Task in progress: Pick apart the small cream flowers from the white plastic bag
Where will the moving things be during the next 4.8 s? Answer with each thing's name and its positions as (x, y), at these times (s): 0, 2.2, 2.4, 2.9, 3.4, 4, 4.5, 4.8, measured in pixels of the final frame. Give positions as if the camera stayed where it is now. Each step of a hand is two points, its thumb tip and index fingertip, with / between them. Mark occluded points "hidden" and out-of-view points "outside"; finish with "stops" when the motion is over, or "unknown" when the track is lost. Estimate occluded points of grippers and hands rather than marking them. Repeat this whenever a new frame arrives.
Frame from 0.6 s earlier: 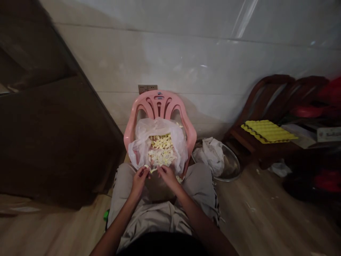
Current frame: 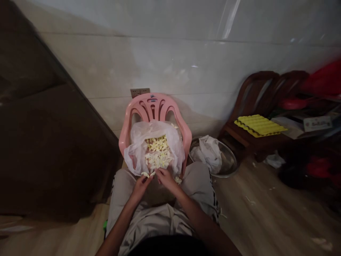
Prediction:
right hand: (155, 169)/(158, 177) (151, 176)/(152, 180) (151, 173)/(153, 179) (155, 174)/(157, 177) unknown

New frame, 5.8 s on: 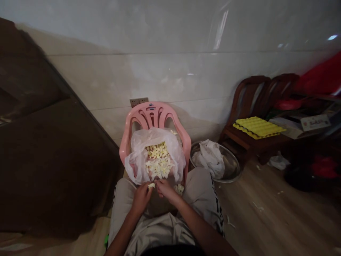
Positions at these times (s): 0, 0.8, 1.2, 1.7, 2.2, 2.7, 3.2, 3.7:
small bunch of cream flowers: (151, 186) (150, 182) (144, 181) (146, 182) stops
left hand: (152, 186)/(153, 187) (153, 185)/(153, 190) (147, 180)/(149, 183) (147, 181)/(150, 181) (147, 181)/(154, 179) (149, 181)/(154, 180) (152, 188)/(153, 182) (149, 182)/(149, 185)
right hand: (154, 180)/(155, 187) (156, 179)/(156, 184) (151, 185)/(150, 188) (148, 188)/(147, 184) (145, 183)/(147, 188) (147, 181)/(150, 187) (149, 181)/(152, 186) (148, 187)/(149, 189)

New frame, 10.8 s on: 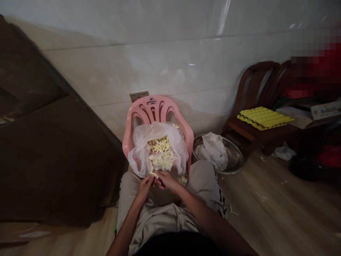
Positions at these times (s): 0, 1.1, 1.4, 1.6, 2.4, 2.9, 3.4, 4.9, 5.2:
small bunch of cream flowers: (153, 174) (154, 174) (152, 174) (153, 173) (154, 175) (156, 176) (156, 178) (151, 178) (135, 173)
left hand: (155, 175)/(157, 180) (155, 174)/(158, 179) (156, 176)/(156, 181) (155, 176)/(153, 182) (155, 176)/(156, 178) (156, 177)/(157, 180) (156, 178)/(158, 181) (152, 177)/(154, 179) (137, 176)/(141, 178)
right hand: (155, 170)/(157, 181) (155, 169)/(157, 179) (155, 174)/(157, 180) (155, 176)/(156, 180) (154, 175)/(155, 177) (156, 176)/(157, 180) (157, 177)/(157, 182) (162, 175)/(163, 178) (166, 170)/(168, 172)

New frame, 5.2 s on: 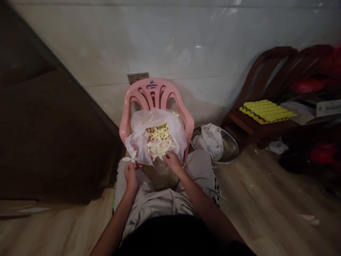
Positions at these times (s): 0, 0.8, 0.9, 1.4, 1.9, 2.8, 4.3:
small bunch of cream flowers: (132, 159) (152, 163) (152, 162) (151, 164) (149, 163) (150, 163) (151, 167)
left hand: (134, 162)/(138, 164) (152, 164)/(151, 162) (153, 163)/(153, 162) (153, 162)/(153, 163) (151, 161)/(150, 165) (154, 163)/(153, 164) (151, 161)/(149, 170)
right hand: (163, 157)/(165, 159) (154, 165)/(155, 167) (154, 165)/(154, 168) (153, 166)/(152, 165) (152, 163)/(152, 167) (153, 165)/(153, 168) (164, 152)/(164, 157)

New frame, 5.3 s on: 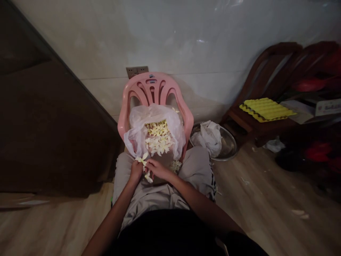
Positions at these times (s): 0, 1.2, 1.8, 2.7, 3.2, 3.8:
small bunch of cream flowers: (144, 165) (153, 164) stops
right hand: (145, 164)/(146, 167) (160, 150)/(159, 153) (162, 150)/(161, 152) (161, 151)/(160, 152) (159, 153)/(158, 155) (158, 155)/(157, 150)

